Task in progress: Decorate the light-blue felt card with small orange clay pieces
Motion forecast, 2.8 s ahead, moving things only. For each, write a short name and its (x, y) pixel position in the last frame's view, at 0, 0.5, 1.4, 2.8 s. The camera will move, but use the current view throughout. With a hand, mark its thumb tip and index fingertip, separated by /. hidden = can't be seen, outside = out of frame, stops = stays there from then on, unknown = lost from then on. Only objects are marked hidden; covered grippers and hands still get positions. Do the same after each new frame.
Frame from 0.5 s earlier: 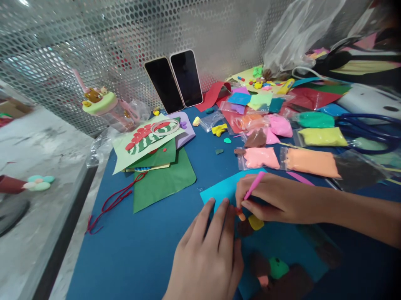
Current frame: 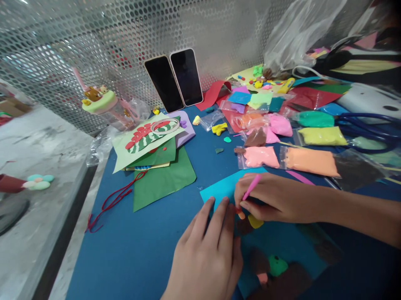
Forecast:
pink clay sculpting tool: (251, 188) (249, 186) (249, 186) (248, 179)
left hand: (233, 240)/(235, 212) (233, 239)/(235, 211) (232, 238)/(236, 210) (245, 246)/(240, 206)
right hand: (240, 205)/(248, 214) (238, 204)/(243, 211) (239, 205)/(244, 214) (245, 188)/(254, 203)

